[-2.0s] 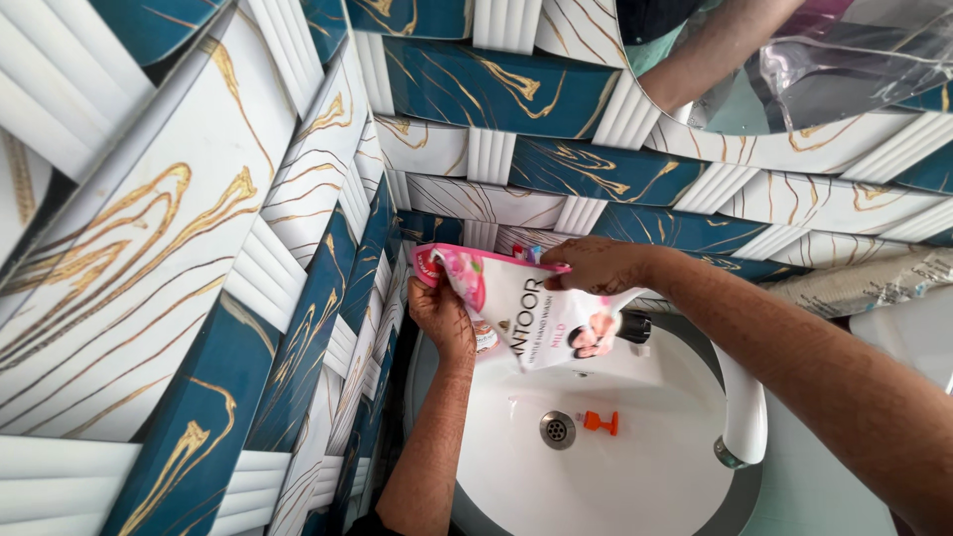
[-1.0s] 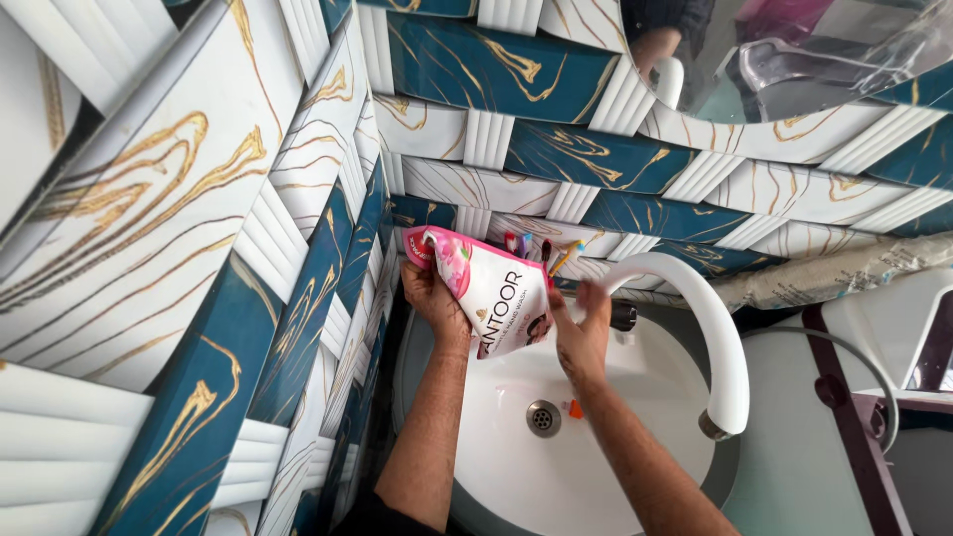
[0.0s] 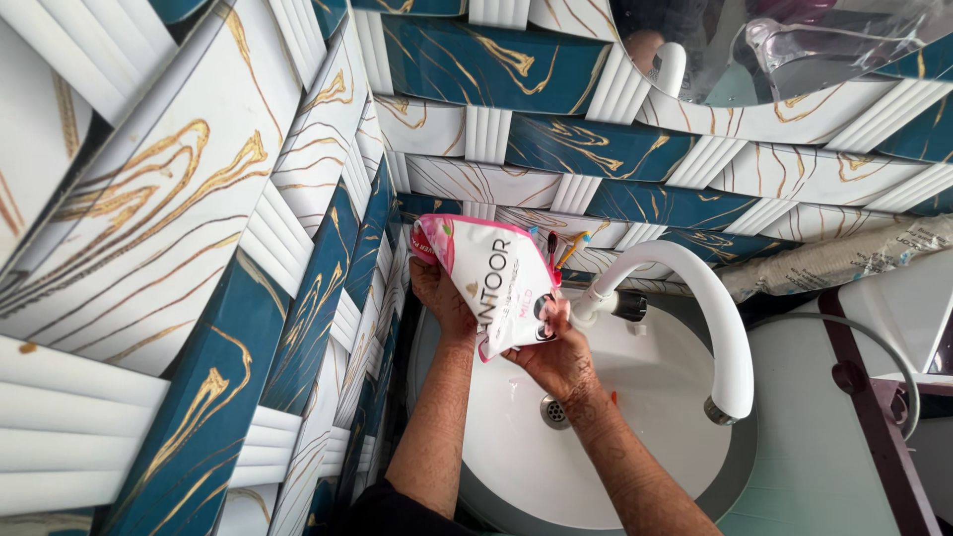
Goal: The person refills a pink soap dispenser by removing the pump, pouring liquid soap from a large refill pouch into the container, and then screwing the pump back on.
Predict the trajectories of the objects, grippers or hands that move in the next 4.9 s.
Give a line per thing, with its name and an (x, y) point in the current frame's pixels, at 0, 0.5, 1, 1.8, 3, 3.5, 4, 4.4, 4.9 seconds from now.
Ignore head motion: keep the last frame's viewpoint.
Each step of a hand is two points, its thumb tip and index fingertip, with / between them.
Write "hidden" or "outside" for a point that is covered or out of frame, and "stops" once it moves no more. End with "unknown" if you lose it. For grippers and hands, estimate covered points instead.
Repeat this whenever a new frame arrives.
white and pink Santoor hand wash refill pouch: (496, 278) (527, 244) (519, 216) (512, 206) stops
left hand: (453, 242)/(442, 245) (445, 245)/(437, 242) (445, 258)/(434, 243) (441, 255)/(432, 249) (492, 289)/(455, 265) (488, 307)/(455, 286) (496, 306)/(462, 281) (495, 305)/(466, 278) (495, 311)/(470, 272)
right hand: (566, 304)/(543, 303) (584, 267)/(613, 228) (549, 234)/(589, 180) (555, 191)/(594, 120) (560, 186)/(586, 116) (560, 187)/(584, 121) (554, 192)/(581, 122) (554, 197)/(582, 122) (562, 188)/(590, 116)

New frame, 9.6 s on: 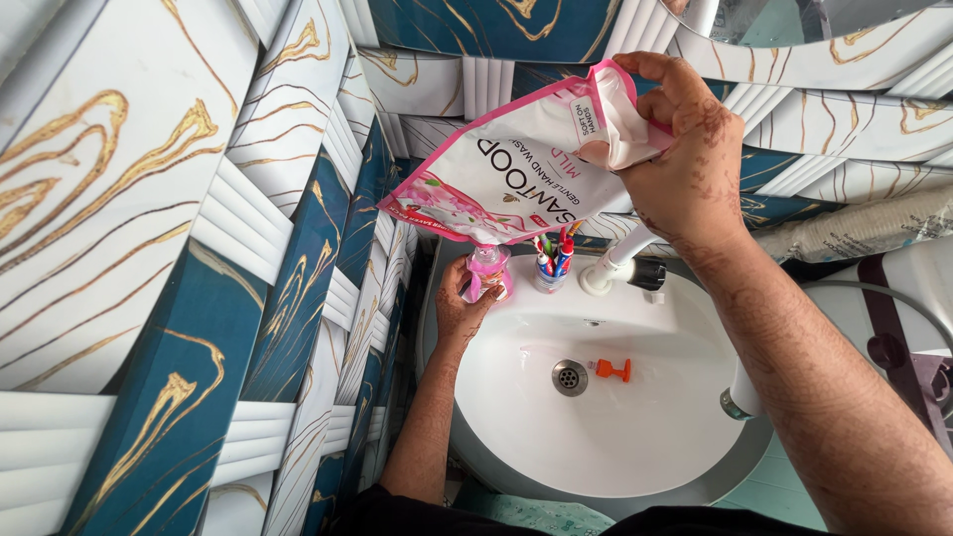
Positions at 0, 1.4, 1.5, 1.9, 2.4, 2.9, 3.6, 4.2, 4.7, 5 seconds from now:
left hand: (503, 289)/(474, 257) (493, 302)/(457, 267) (494, 302)/(458, 266) (491, 301)/(456, 266) (491, 301)/(457, 266) (490, 301)/(455, 268) (527, 195)/(458, 104) (507, 210)/(468, 106) (487, 207)/(440, 116) (485, 206)/(438, 123)

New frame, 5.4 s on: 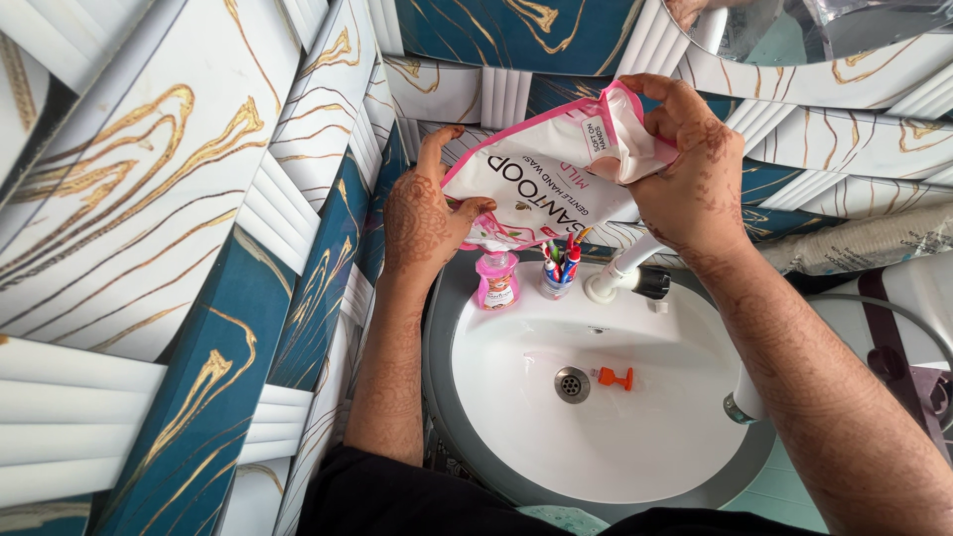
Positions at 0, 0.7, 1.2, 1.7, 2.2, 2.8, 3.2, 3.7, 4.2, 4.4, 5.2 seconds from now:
left hand: (496, 207)/(458, 132) (496, 207)/(459, 138) (495, 207)/(458, 140) (495, 207)/(457, 141) (560, 283)/(542, 269) (531, 238)/(553, 229) (517, 248)/(543, 234) (499, 271)/(530, 259) (527, 235)/(454, 176) (520, 248)/(461, 141) (488, 215)/(434, 165)

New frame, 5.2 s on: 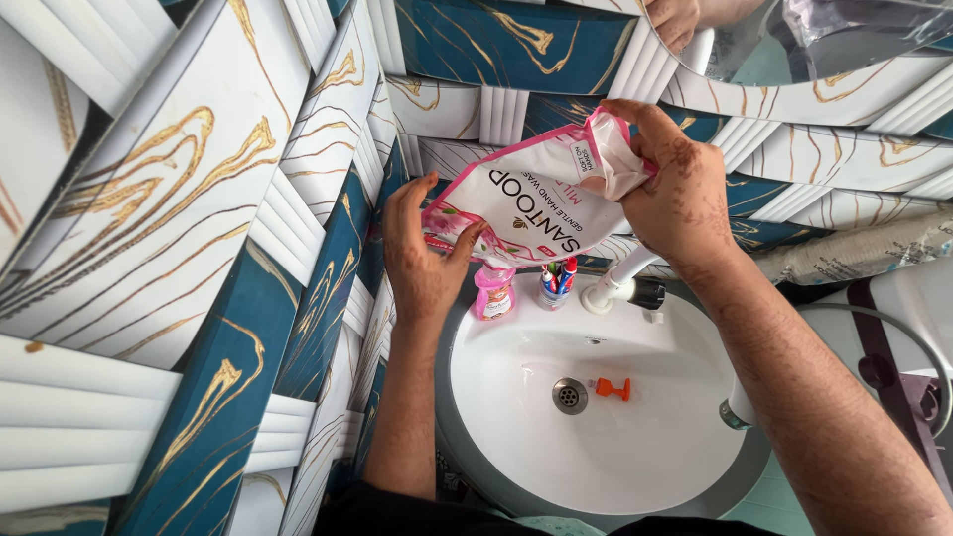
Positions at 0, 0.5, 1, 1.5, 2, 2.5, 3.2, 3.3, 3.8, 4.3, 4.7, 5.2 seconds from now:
white and pink Santoor hand wash refill pouch: (533, 198) (525, 198) (524, 200) (524, 205) (531, 198) (534, 200) (539, 190) (542, 185) (543, 187) (538, 177) (536, 172) (544, 168)
left hand: (484, 223)/(431, 175) (514, 296)/(466, 260) (517, 293)/(486, 266) (503, 267)/(411, 257) (604, 195)/(582, 112) (589, 152)/(573, 140) (570, 136)/(560, 132) (562, 131)/(556, 128) (549, 134)/(542, 132) (547, 141)/(540, 136) (499, 185)/(468, 159) (516, 262)/(486, 238)
right hand: (579, 186)/(609, 104) (580, 186)/(607, 109) (581, 182)/(602, 107) (576, 185)/(602, 108) (601, 168)/(608, 115) (580, 167)/(602, 135) (595, 199)/(639, 110) (599, 187)/(649, 111) (595, 197)/(615, 177) (570, 205)/(590, 179) (577, 204)/(595, 183) (578, 195)/(607, 180)

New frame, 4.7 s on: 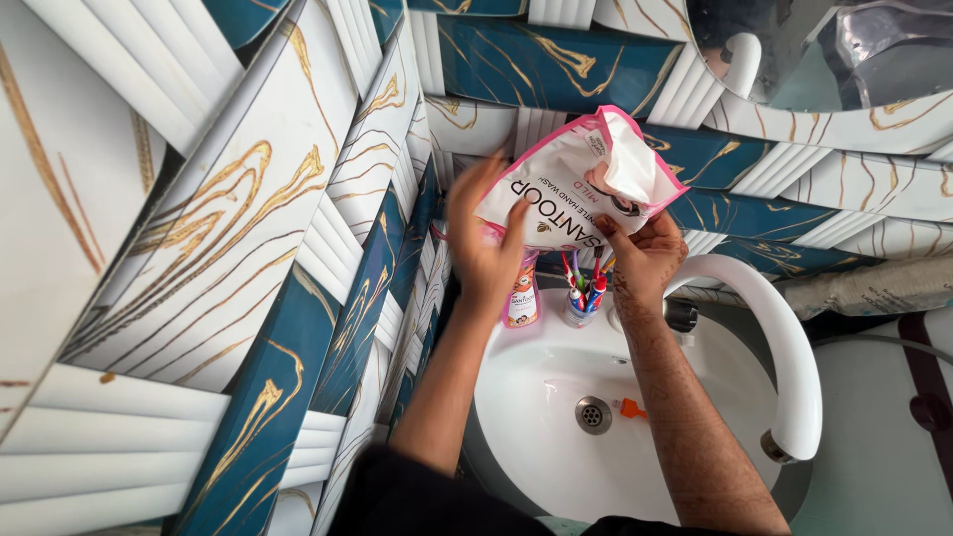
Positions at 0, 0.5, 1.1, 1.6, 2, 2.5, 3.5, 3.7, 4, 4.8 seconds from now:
white and pink Santoor hand wash refill pouch: (563, 188) (571, 183) (568, 182) (584, 190) (593, 203) (590, 204) (586, 207) (589, 206) (583, 195) (577, 196)
left hand: (526, 202)/(496, 175) (537, 275)/(508, 249) (537, 304)/(514, 274) (540, 308)/(517, 276) (516, 276)/(506, 256) (509, 262)/(505, 257) (551, 227)/(521, 185) (547, 222)/(517, 201) (524, 202)/(510, 197) (525, 196)/(496, 203)
right hand: (603, 221)/(623, 200) (605, 212)/(635, 198) (561, 242)/(588, 221) (561, 255)/(566, 244) (572, 262)/(575, 253) (535, 276)/(548, 252) (534, 274)/(544, 257) (537, 270)/(544, 261) (548, 269)/(555, 262) (650, 201)/(659, 192)

